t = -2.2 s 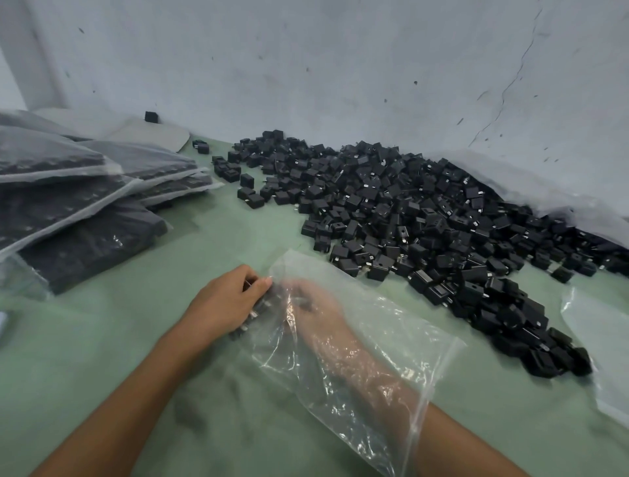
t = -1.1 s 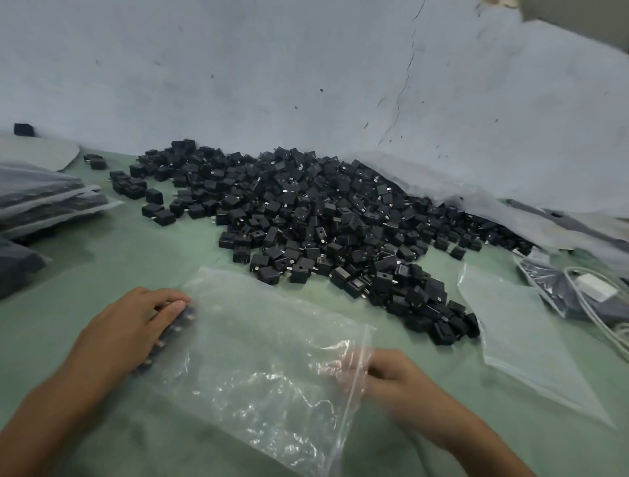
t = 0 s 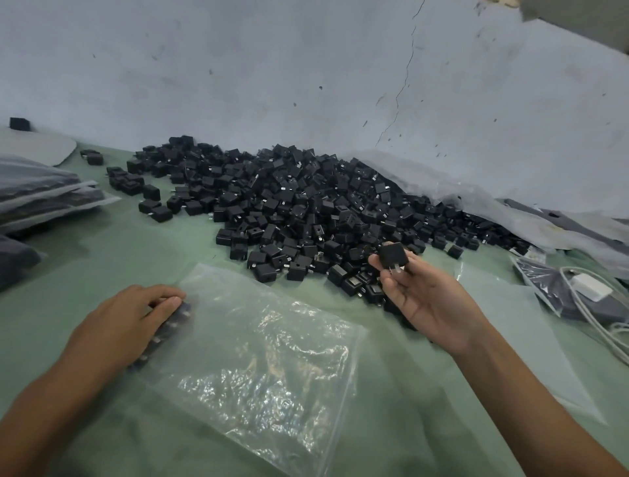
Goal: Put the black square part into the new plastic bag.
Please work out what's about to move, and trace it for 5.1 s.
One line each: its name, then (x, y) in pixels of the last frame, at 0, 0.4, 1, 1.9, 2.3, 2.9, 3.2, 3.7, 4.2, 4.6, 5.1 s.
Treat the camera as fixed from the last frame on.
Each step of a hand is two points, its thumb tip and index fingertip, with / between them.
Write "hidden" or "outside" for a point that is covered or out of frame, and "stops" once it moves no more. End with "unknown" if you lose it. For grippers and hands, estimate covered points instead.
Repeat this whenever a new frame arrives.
clear zip plastic bag: (254, 362) (253, 362) (256, 362) (268, 364) (269, 364) (261, 364) (254, 362) (250, 361) (252, 365) (253, 364) (259, 359)
black square charger plug: (392, 256) (386, 278) (317, 385) (198, 297) (193, 298) stops
black square charger plug: hidden hidden hidden hidden hidden hidden hidden (416, 294) (419, 292) (376, 379) (256, 332)
left hand: (175, 298)/(186, 298) (174, 298)/(185, 297) (175, 296)/(186, 299) (175, 297)/(183, 295) (175, 293)/(186, 286) (179, 293)/(199, 289) (178, 295)/(199, 290) (176, 294)/(199, 292) (175, 296)/(198, 293) (177, 294)/(199, 288) (178, 293)/(202, 287)
right hand: (403, 258)/(382, 249) (397, 280)/(380, 262) (331, 392)/(310, 367) (202, 309)/(198, 287) (171, 333)/(164, 329) (211, 312)/(209, 286) (299, 357)/(284, 341) (408, 304)/(403, 281) (410, 295)/(415, 273) (385, 386)/(371, 366) (256, 343)/(247, 322)

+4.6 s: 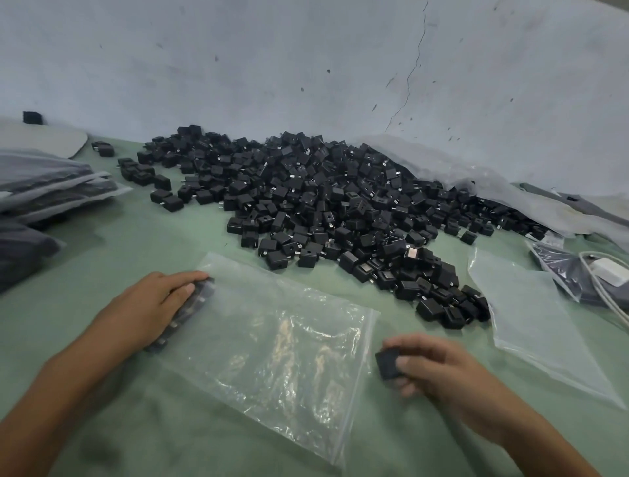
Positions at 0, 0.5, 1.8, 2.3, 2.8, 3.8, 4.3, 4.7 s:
clear zip plastic bag: (267, 349) (273, 343) (279, 350) (276, 373) (279, 378) (268, 376) (268, 377) (271, 384)
black square charger plug: (390, 363) (269, 317) hidden (224, 283) (219, 283) (227, 287) stops
black square charger plug: hidden hidden hidden hidden hidden (432, 309) (437, 305) (413, 412)
left hand: (191, 281)/(213, 275) (192, 280)/(215, 274) (190, 280)/(209, 273) (196, 288)/(195, 268) (220, 283)/(215, 265) (215, 289)/(228, 274) stops
right hand: (399, 370)/(384, 350) (269, 327)/(260, 308) unknown

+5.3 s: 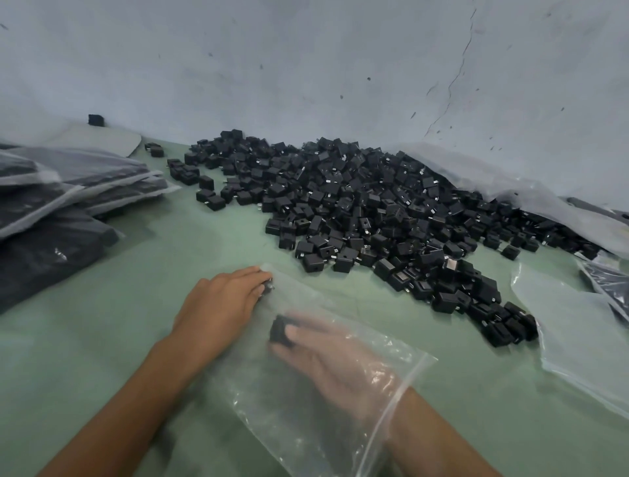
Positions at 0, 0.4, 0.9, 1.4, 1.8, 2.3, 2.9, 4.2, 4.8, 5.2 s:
clear zip plastic bag: (313, 376) (312, 372) (314, 371) (314, 371) (314, 372) (312, 371) (311, 371) (305, 364) (315, 364) (311, 365)
black square charger plug: (284, 331) (290, 303) (283, 300) (284, 289) (279, 283) (272, 280) (274, 277) (297, 267) (306, 263) (314, 259)
left hand: (259, 284)/(270, 272) (260, 283)/(270, 275) (260, 282)/(270, 270) (259, 284)/(270, 270) (258, 283)/(270, 269) (256, 280)/(253, 278) (255, 281)/(266, 266) (284, 259)/(277, 274) (285, 291)/(276, 276) (273, 294)/(262, 273)
right hand: (284, 333)/(277, 323) (279, 312)/(275, 313) (285, 306)/(283, 314) (276, 313)/(271, 292) (277, 316)/(276, 279) (274, 311)/(282, 271) (271, 307)/(269, 278) (259, 311)/(266, 305) unknown

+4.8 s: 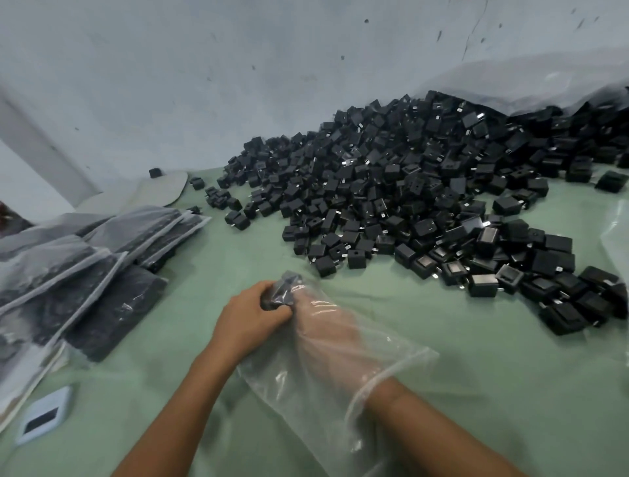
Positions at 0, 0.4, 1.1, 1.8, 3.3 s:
clear zip plastic bag: (332, 374) (331, 373) (336, 368) (338, 373) (314, 364)
black square charger plug: (289, 285) (286, 286) (285, 283) (280, 284) (282, 272)
left hand: (289, 308)/(285, 291) (283, 310)/(275, 289) (278, 277)/(279, 295) (284, 274)/(285, 284) (391, 461)/(372, 380)

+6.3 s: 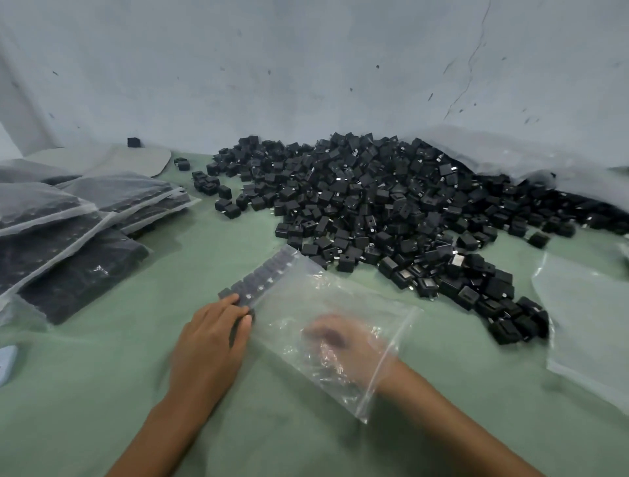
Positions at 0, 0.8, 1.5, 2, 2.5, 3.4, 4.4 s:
black square charger plug: (388, 267) (390, 267) (424, 375) (281, 305) (258, 309) hidden hidden
left hand: (244, 320)/(243, 316) (242, 319)/(243, 314) (242, 320)/(243, 314) (238, 330)/(244, 316) (239, 325)/(243, 312) (236, 333)/(256, 304) (234, 331)/(255, 303)
right hand: (317, 342)/(302, 332) (384, 276)/(385, 253) (429, 382)/(413, 361) (287, 311)/(280, 295) (275, 309)/(274, 291) (403, 361)/(388, 366) (444, 295)/(434, 281)

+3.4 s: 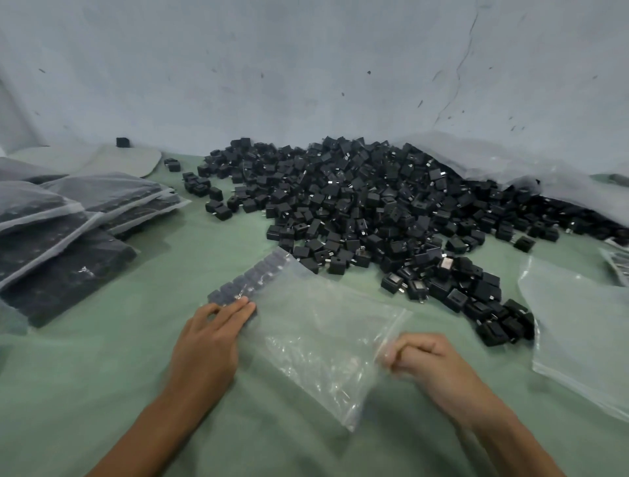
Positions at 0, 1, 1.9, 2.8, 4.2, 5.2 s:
clear zip plastic bag: (310, 334) (308, 331) (308, 329) (315, 348) (310, 350) (309, 349)
black square charger plug: hidden (438, 290) (264, 299) (256, 305) hidden hidden
black square charger plug: hidden hidden hidden hidden (413, 282) (296, 330)
left hand: (225, 336)/(245, 307) (223, 334)/(244, 305) (224, 335)/(245, 303) (232, 323)/(245, 310) (249, 322)/(264, 305) (247, 319)/(262, 299)
right hand: (393, 363)/(378, 368) (433, 297)/(423, 283) (266, 307)/(258, 295) (262, 319)/(249, 304) (422, 287)/(411, 277) (300, 337)/(291, 323)

